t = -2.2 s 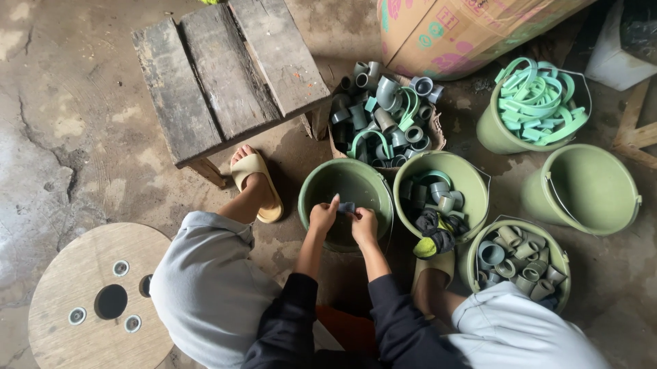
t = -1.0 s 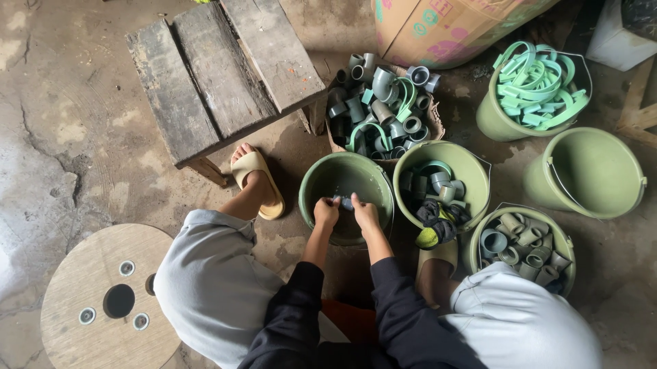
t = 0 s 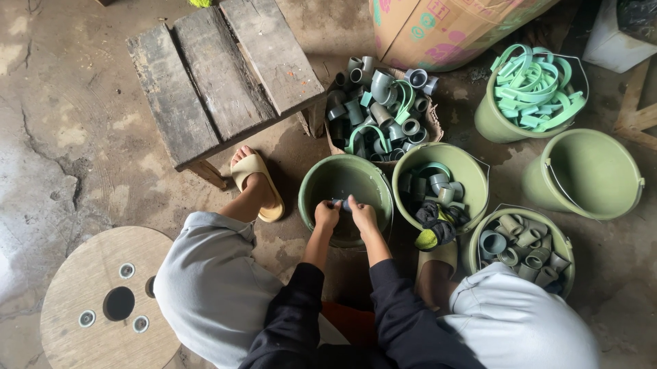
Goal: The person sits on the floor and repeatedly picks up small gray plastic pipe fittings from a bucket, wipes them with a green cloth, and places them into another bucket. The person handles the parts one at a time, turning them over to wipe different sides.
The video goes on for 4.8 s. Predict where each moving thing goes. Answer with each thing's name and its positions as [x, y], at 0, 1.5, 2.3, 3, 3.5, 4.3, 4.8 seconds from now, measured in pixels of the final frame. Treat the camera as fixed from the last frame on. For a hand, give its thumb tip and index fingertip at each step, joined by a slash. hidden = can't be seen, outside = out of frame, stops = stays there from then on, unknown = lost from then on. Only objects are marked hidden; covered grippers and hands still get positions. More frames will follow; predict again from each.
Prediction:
blue-gray plastic pipe fitting: [343, 205] [347, 206] [347, 205] [342, 203] [364, 189] [351, 198] [389, 207]
left hand: [341, 202]/[336, 204] [343, 201]/[340, 204] [345, 202]/[338, 206] [351, 208]/[338, 194] [373, 196]/[367, 181] [358, 211]/[346, 204] [395, 205]/[385, 194]
right hand: [349, 198]/[352, 211] [353, 198]/[353, 213] [351, 212]/[352, 208] [348, 212]/[352, 196] [363, 187]/[373, 175] [354, 212]/[358, 195] [427, 216]/[429, 200]

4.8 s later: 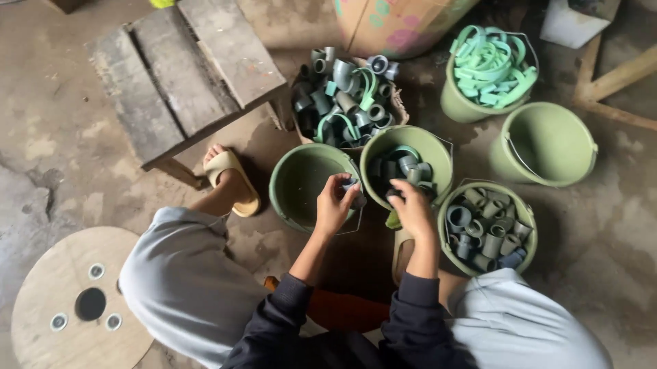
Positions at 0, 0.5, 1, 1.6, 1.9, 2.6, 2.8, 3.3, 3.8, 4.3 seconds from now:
blue-gray plastic pipe fitting: [351, 189] [418, 185] [380, 182] [315, 182] [327, 198] [316, 194] [309, 197] [349, 191] [359, 173] hidden
green and dark gray cloth: [402, 208] [413, 204] [430, 176] [316, 190] [334, 187] [334, 188] [331, 190] [359, 189] [350, 178] [332, 183]
left hand: [357, 186]/[347, 177] [425, 180]/[414, 170] [377, 165]/[379, 155] [294, 168]/[312, 156] [307, 177]/[332, 170] [286, 184]/[313, 175] [268, 185]/[306, 178] [308, 181]/[328, 153] [319, 179]/[330, 159] [310, 186]/[320, 167]
right hand: [391, 196]/[392, 180] [406, 212]/[415, 201] [442, 182]/[466, 171] [318, 201]/[323, 189] [335, 190]/[338, 183] [336, 194]/[337, 185] [327, 195]/[331, 191] [351, 186]/[366, 171] [352, 186]/[376, 175] [336, 187]/[335, 178]

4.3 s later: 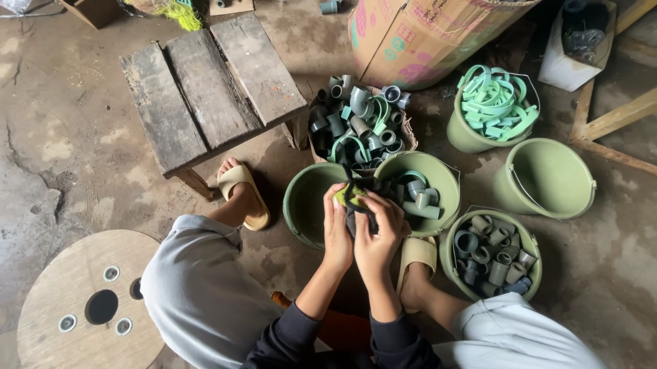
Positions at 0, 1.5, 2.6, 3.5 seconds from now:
blue-gray plastic pipe fitting: hidden [335, 227] hidden [368, 212]
green and dark gray cloth: [356, 201] [343, 220] [346, 223] [364, 224]
left hand: [334, 203]/[344, 186] [294, 208]/[337, 195] [317, 196]/[333, 198] [345, 199]/[355, 207]
right hand: [359, 205]/[359, 197] [348, 213]/[353, 204] [338, 226]/[348, 231] [366, 216]/[378, 216]

